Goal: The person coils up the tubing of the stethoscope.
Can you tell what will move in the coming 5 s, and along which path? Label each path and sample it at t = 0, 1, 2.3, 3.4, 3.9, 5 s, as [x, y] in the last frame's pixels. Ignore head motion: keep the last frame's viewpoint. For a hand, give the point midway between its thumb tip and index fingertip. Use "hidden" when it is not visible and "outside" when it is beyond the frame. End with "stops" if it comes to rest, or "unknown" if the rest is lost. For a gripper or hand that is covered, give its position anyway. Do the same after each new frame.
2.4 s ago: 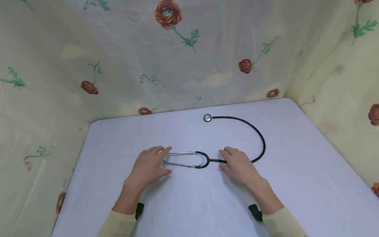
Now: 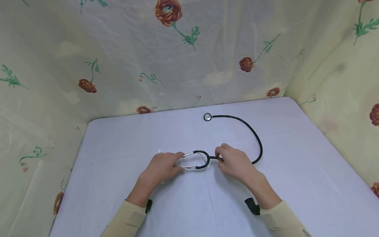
black stethoscope: [209, 158] [205, 156] [215, 165] [196, 139] [195, 140] [200, 160]
left hand: [191, 160] [193, 162] [203, 171] [192, 153] [189, 154] [195, 167]
right hand: [224, 156] [211, 152] [204, 154] [200, 164] [202, 167] [205, 155]

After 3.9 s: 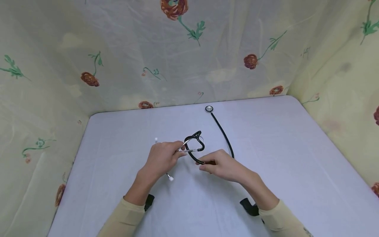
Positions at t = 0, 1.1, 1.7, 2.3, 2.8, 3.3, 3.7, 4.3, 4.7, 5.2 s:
black stethoscope: [197, 136] [202, 157] [215, 163] [214, 157] [202, 142] [195, 136] [188, 133] [188, 136] [196, 148] [203, 162]
left hand: [191, 151] [197, 164] [203, 172] [205, 167] [198, 156] [193, 151] [188, 148] [190, 150] [192, 161] [197, 169]
right hand: [204, 164] [208, 152] [210, 147] [211, 148] [211, 149] [209, 154] [209, 157] [209, 164] [209, 159] [210, 152]

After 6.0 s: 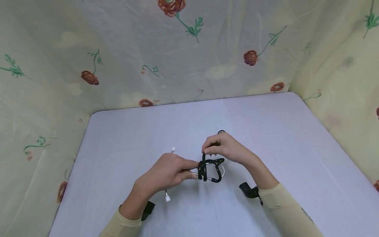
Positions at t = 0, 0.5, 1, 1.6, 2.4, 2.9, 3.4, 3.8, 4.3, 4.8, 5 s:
black stethoscope: [208, 165] [206, 158] [198, 146] [187, 136] [181, 137] [184, 146] [196, 165] [199, 171] [199, 171] [197, 161] [196, 157]
left hand: [203, 172] [204, 165] [199, 155] [186, 150] [183, 149] [185, 157] [193, 171] [195, 175] [194, 175] [195, 167] [195, 164]
right hand: [209, 150] [210, 150] [208, 151] [208, 154] [208, 162] [206, 160] [208, 149] [209, 147] [207, 151] [209, 152] [211, 154]

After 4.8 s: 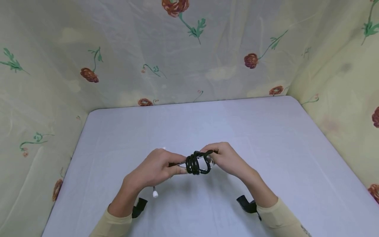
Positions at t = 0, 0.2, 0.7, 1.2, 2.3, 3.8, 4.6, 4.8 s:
black stethoscope: [197, 161] [196, 157] [185, 143] [180, 140] [185, 145] [191, 146] stops
left hand: [194, 168] [194, 164] [185, 153] [180, 151] [187, 154] [191, 154] stops
right hand: [208, 153] [210, 155] [204, 157] [201, 159] [202, 161] [205, 152] stops

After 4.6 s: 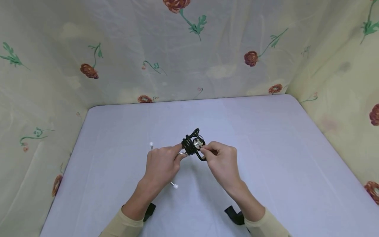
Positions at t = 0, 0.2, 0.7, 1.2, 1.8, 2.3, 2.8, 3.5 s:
right hand: [207, 147] [207, 147] [207, 147] [210, 147] [208, 146] [210, 147] [219, 154] [225, 157]

